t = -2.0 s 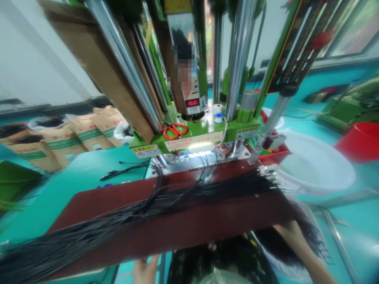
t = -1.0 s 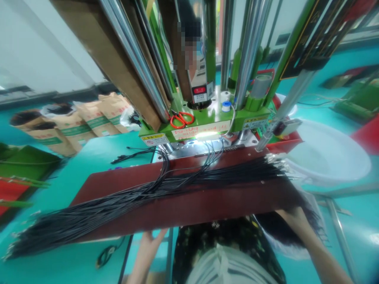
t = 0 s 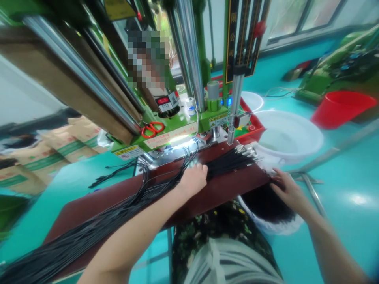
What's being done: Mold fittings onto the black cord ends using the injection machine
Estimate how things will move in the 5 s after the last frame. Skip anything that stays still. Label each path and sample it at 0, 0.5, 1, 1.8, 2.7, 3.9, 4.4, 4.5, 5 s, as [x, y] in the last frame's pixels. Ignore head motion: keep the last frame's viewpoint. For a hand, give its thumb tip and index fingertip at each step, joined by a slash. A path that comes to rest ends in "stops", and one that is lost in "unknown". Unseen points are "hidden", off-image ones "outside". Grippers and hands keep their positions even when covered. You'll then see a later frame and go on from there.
bunch of black cords with metal tips: hidden [193, 167] [195, 158] [190, 154] [212, 162] [226, 221] [216, 216] [209, 211] [204, 219]
left hand: [201, 174]/[203, 172] [199, 168]/[200, 167] [196, 163]/[194, 167] [193, 156]/[196, 159] [228, 152]/[230, 160] [227, 186]/[234, 193] [218, 177]/[223, 186] [209, 176]/[212, 182] [200, 177]/[203, 183]
right hand: [272, 183]/[272, 168] [269, 182]/[265, 170] [227, 152]/[221, 140] [220, 181]/[223, 187] [238, 140]/[225, 136] [204, 178]/[195, 180] [202, 173]/[194, 174] [206, 154]/[202, 154] [217, 161]/[216, 161]

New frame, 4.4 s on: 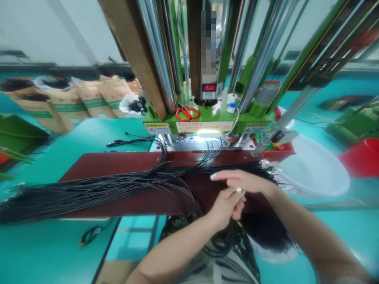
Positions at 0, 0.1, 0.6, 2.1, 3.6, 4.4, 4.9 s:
bunch of black cords with metal tips: [228, 225] [222, 217] [214, 223] [223, 225] [221, 222] stops
metal cord-holder bar with pins: hidden hidden [228, 160] [240, 170] [235, 174] [233, 180] [233, 179]
left hand: [242, 188]/[241, 197] [233, 182]/[230, 189] [222, 179]/[220, 186] [246, 187]/[240, 192] [236, 182]/[232, 187] [234, 182]/[226, 191] [234, 181]/[228, 191]
right hand: [225, 176]/[214, 174] [229, 158]/[224, 156] [239, 168]/[237, 168] [252, 187]/[246, 178] [247, 190]/[241, 181] [247, 192]/[239, 183] [248, 192]/[239, 184]

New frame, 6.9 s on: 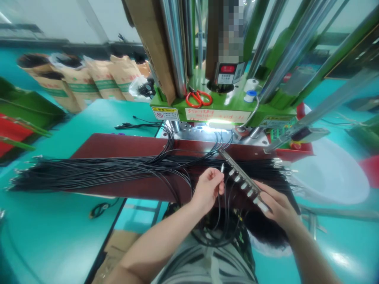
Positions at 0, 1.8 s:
bunch of black cords with metal tips: [226, 217] [225, 203]
metal cord-holder bar with pins: [244, 178] [242, 160]
right hand: [258, 194]/[250, 181] [258, 166]/[253, 160]

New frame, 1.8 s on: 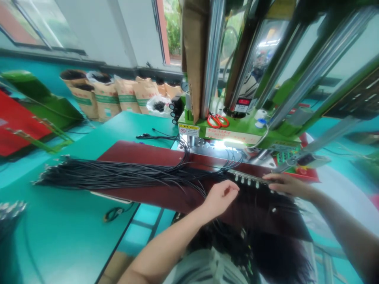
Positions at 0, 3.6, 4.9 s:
bunch of black cords with metal tips: [236, 221] hidden [241, 210]
bunch of black cords with molded ends: [229, 163] [241, 164] [149, 136]
metal cord-holder bar with pins: [252, 178] hidden [239, 172]
metal cord-holder bar with pins: hidden [253, 144] [238, 160]
left hand: [236, 190]/[240, 191] [249, 151]/[253, 152] [152, 127]/[150, 131]
right hand: [268, 185]/[262, 180] [255, 130]/[254, 135] [255, 167]/[254, 164]

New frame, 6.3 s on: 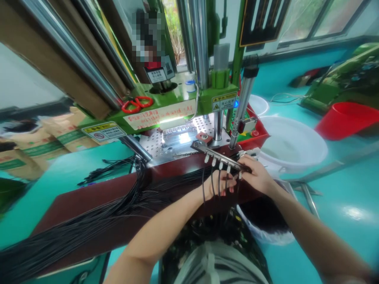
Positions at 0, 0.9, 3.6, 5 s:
bunch of black cords with metal tips: [217, 189] [203, 193] [191, 152] [191, 155]
metal cord-holder bar with pins: [219, 157] [193, 164] [182, 134] hidden
left hand: [238, 183]/[234, 186] [212, 171]/[216, 176] [171, 142]/[167, 136] [183, 132]/[181, 131]
right hand: [244, 174]/[240, 172] [222, 165]/[212, 166] [194, 134]/[197, 139] [188, 130]/[185, 132]

